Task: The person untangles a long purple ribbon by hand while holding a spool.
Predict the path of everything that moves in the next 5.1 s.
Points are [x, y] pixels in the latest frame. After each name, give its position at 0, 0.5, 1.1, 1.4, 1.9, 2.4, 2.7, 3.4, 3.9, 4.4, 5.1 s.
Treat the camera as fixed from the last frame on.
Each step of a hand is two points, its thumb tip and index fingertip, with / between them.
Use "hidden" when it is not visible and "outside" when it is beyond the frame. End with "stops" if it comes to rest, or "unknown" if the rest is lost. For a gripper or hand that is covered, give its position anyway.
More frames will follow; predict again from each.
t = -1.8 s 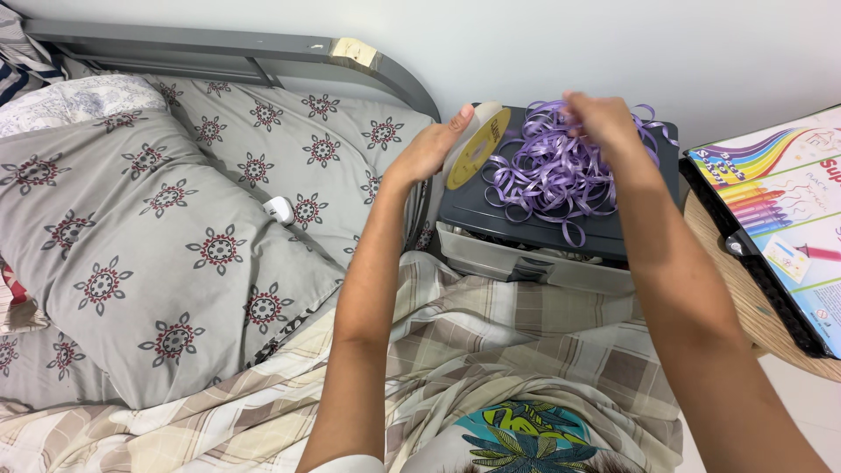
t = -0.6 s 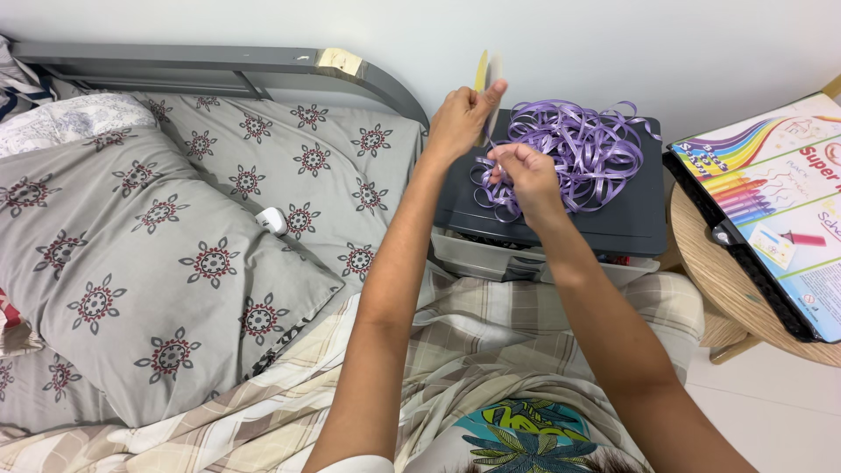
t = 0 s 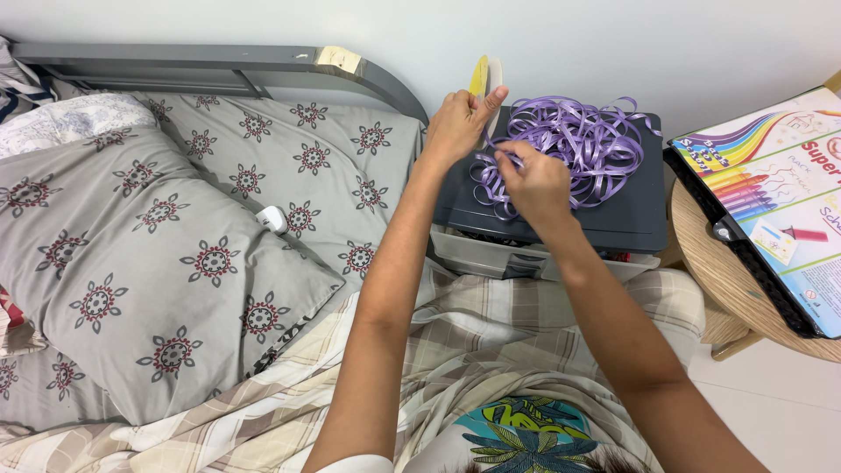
yellow ribbon spool: [488, 87] [493, 102] [476, 149] [454, 100] [475, 95] [476, 92] [483, 110] [478, 134] [478, 158] [457, 166] [479, 99]
tangled purple ribbon: [572, 151] [548, 171] [549, 170] [570, 151] [573, 154] [571, 150] [577, 151] [551, 156] [578, 156] [559, 164] [570, 152]
left hand: [502, 94]/[476, 117] [497, 109]/[476, 125] [450, 142]/[469, 147] [397, 80]/[437, 72] [460, 62]/[470, 96] [485, 88]/[468, 119] [485, 98]/[468, 135] [479, 135]/[456, 158] [468, 134]/[466, 152] [417, 125]/[453, 137] [488, 91]/[475, 118]
right hand: [495, 157]/[501, 148] [537, 96]/[520, 109] [542, 92]/[539, 105] [503, 136]/[503, 150] [483, 149]/[472, 149] [492, 152]/[479, 168] [500, 143]/[488, 156] [574, 87]/[563, 94] [514, 132]/[504, 117] [513, 139]/[508, 130] [504, 158]/[498, 160]

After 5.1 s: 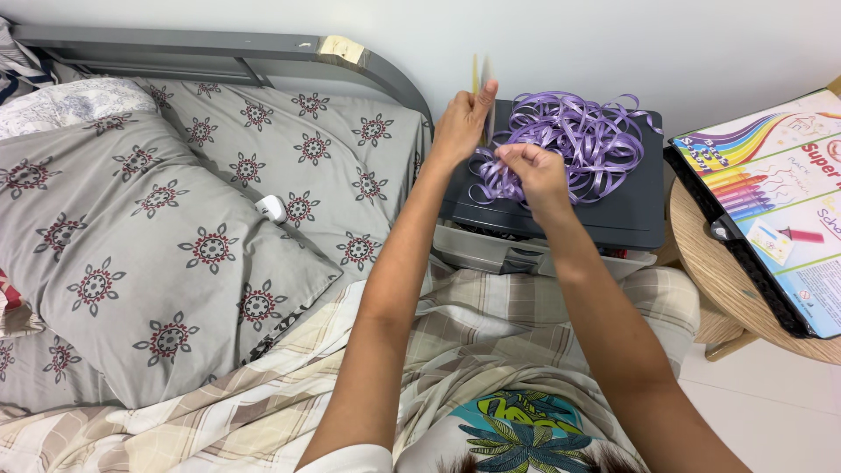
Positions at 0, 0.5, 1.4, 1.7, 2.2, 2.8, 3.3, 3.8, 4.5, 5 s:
yellow ribbon spool: [482, 92] [490, 110] [491, 115] [485, 140] [483, 158] [460, 154] [457, 103] [475, 76] [512, 123] [493, 93]
tangled purple ribbon: [572, 147] [543, 165] [556, 164] [562, 163] [558, 163] [567, 148] [572, 144] [567, 146] [544, 163] [569, 147]
left hand: [492, 84]/[478, 112] [507, 127]/[474, 128] [501, 135]/[470, 134] [493, 132]/[464, 151] [492, 158]/[460, 166] [416, 125]/[454, 132] [404, 89]/[446, 81] [490, 77]/[474, 106] [505, 141]/[483, 147] [461, 74]/[488, 81]
right hand: [506, 152]/[500, 154] [564, 107]/[558, 119] [513, 142]/[517, 114] [520, 133]/[515, 138] [523, 146]/[539, 164] [513, 140]/[514, 152] [508, 132]/[502, 129] [498, 150]/[488, 156] [558, 89]/[543, 95] [501, 141]/[489, 144]

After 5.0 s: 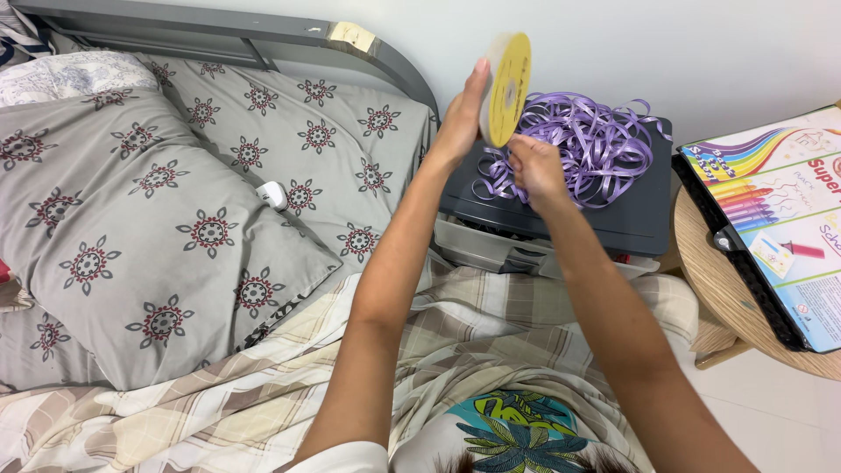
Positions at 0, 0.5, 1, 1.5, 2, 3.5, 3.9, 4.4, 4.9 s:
yellow ribbon spool: [506, 91] [506, 75] [500, 98] [484, 140] [479, 152] [510, 111] [524, 126] [510, 90] [518, 68]
tangled purple ribbon: [578, 150] [574, 146] [554, 154] [559, 155] [577, 157] [555, 162] [554, 166] [579, 155] [583, 150]
left hand: [476, 69]/[501, 79] [525, 86]/[496, 104] [508, 108]/[478, 123] [494, 133]/[459, 151] [478, 136]/[474, 147] [519, 152]/[492, 127] [518, 161]/[501, 141] [506, 79]/[506, 103] [519, 64]/[511, 90]
right hand: [511, 140]/[499, 143] [508, 158]/[497, 163] [562, 110]/[551, 122] [601, 103]/[587, 117] [522, 141]/[518, 121] [561, 105]/[550, 116] [572, 88]/[570, 104] [530, 132]/[536, 105] [511, 132]/[500, 136]

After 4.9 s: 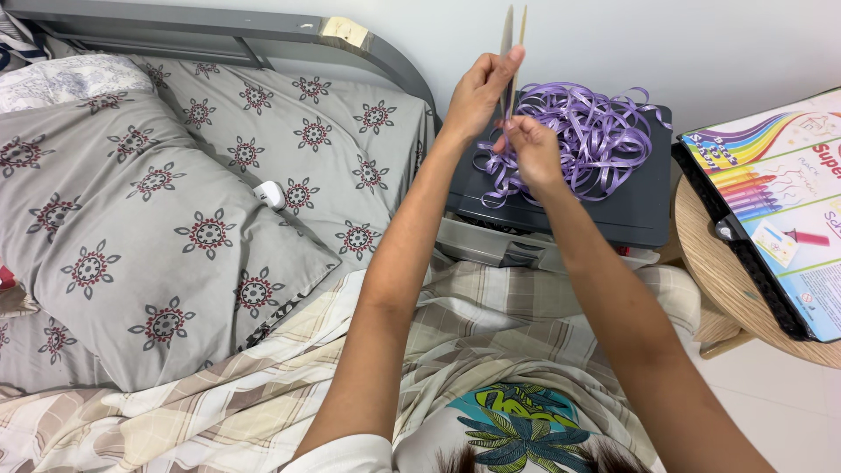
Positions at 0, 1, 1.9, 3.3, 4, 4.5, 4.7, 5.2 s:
yellow ribbon spool: [514, 59] [511, 121] [503, 55] [521, 93] [503, 55] [506, 115] [507, 127] [483, 117]
tangled purple ribbon: [581, 141] [556, 158] [578, 138] [591, 143] [582, 136] [551, 154] stops
left hand: [515, 55]/[508, 82] [498, 117]/[502, 119] [514, 60]/[497, 89] [496, 77]/[516, 85] [514, 71]/[488, 86] [512, 104]/[490, 123] [510, 112]/[494, 130] [463, 76]/[487, 86]
right hand: [509, 124]/[498, 128] [558, 86]/[556, 99] [514, 136]/[502, 147] [535, 114]/[520, 113] [520, 126]/[504, 138] [573, 76]/[559, 90] [575, 89]/[561, 98] [538, 127]/[526, 96]

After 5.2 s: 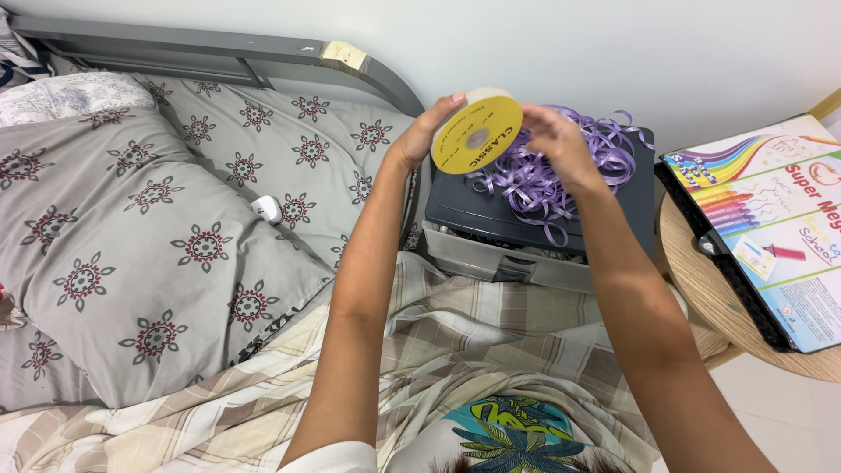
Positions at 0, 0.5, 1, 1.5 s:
yellow ribbon spool: [477, 133] [470, 133] [494, 89] [493, 87]
tangled purple ribbon: [545, 171] [574, 157] [563, 156] [566, 153]
left hand: [458, 94]/[480, 104] [445, 93]/[475, 105] [485, 83]/[490, 100] [504, 104]/[476, 107]
right hand: [529, 143]/[517, 113] [525, 136]/[517, 153] [496, 165]/[481, 167] [513, 151]/[496, 169]

